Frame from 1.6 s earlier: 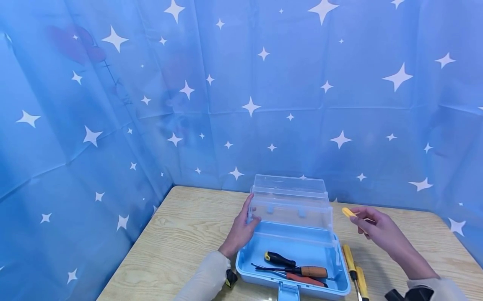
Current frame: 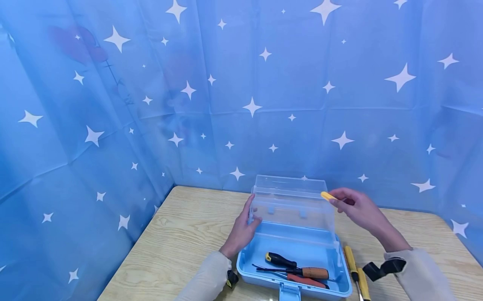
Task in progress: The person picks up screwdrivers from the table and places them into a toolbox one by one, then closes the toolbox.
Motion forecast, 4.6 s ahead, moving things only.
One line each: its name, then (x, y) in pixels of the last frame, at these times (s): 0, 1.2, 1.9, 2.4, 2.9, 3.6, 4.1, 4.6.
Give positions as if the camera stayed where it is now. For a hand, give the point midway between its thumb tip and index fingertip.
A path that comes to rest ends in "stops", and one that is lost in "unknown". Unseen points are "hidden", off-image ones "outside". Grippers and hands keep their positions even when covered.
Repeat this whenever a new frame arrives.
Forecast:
yellow-handled screwdriver: (337, 201) (315, 194) (303, 194) (298, 195) (296, 198) (295, 201) stops
right hand: (335, 198) (314, 193) (301, 194) (296, 195) (294, 198) (293, 200) stops

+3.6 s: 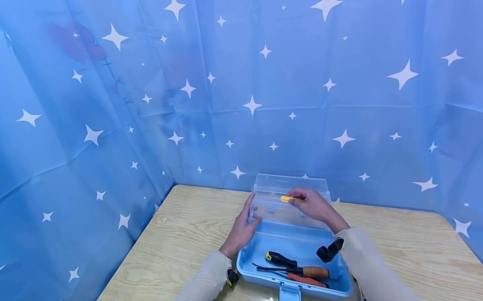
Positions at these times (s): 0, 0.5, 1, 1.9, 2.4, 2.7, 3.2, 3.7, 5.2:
right hand: (293, 199) (294, 200) (294, 202) (298, 196) (303, 193) (308, 193) (320, 197) (336, 204) (368, 244)

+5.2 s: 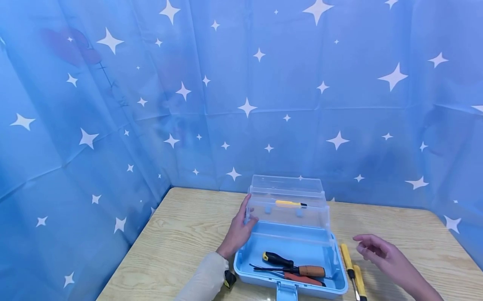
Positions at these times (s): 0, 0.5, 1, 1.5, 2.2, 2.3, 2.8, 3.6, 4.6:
right hand: (362, 242) (367, 256) (367, 262) (363, 269) (359, 270) (359, 270) (360, 270) (362, 268) (366, 266)

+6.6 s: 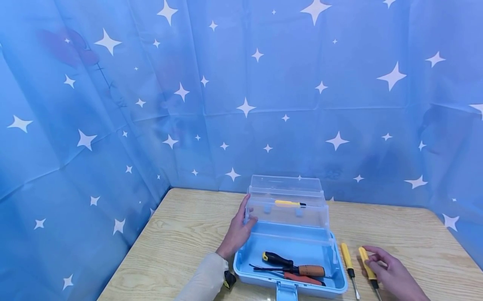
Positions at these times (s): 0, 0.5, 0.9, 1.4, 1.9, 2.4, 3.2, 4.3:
yellow-handled screwdriver: (371, 274) (374, 270) (373, 263) (372, 253) (369, 244) (367, 237) (357, 226) (338, 210)
right hand: (372, 254) (372, 249) (370, 243) (369, 234) (367, 226) (365, 221) (355, 210) (336, 201)

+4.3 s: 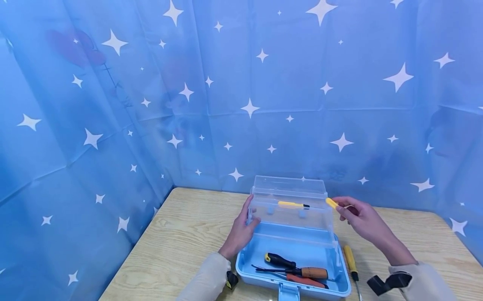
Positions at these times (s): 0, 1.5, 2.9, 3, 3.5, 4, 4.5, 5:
yellow-handled screwdriver: (342, 212) (317, 197) (298, 197) (297, 197) (296, 199) stops
right hand: (340, 203) (316, 192) (297, 195) stops

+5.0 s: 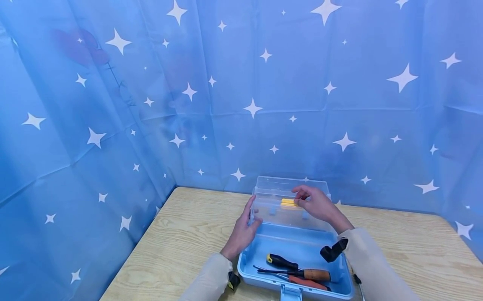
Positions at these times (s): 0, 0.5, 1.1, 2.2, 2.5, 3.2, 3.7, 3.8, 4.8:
right hand: (299, 197) (302, 197) (310, 195) (340, 201) (347, 208) (358, 222) (364, 232) (364, 233) (365, 248)

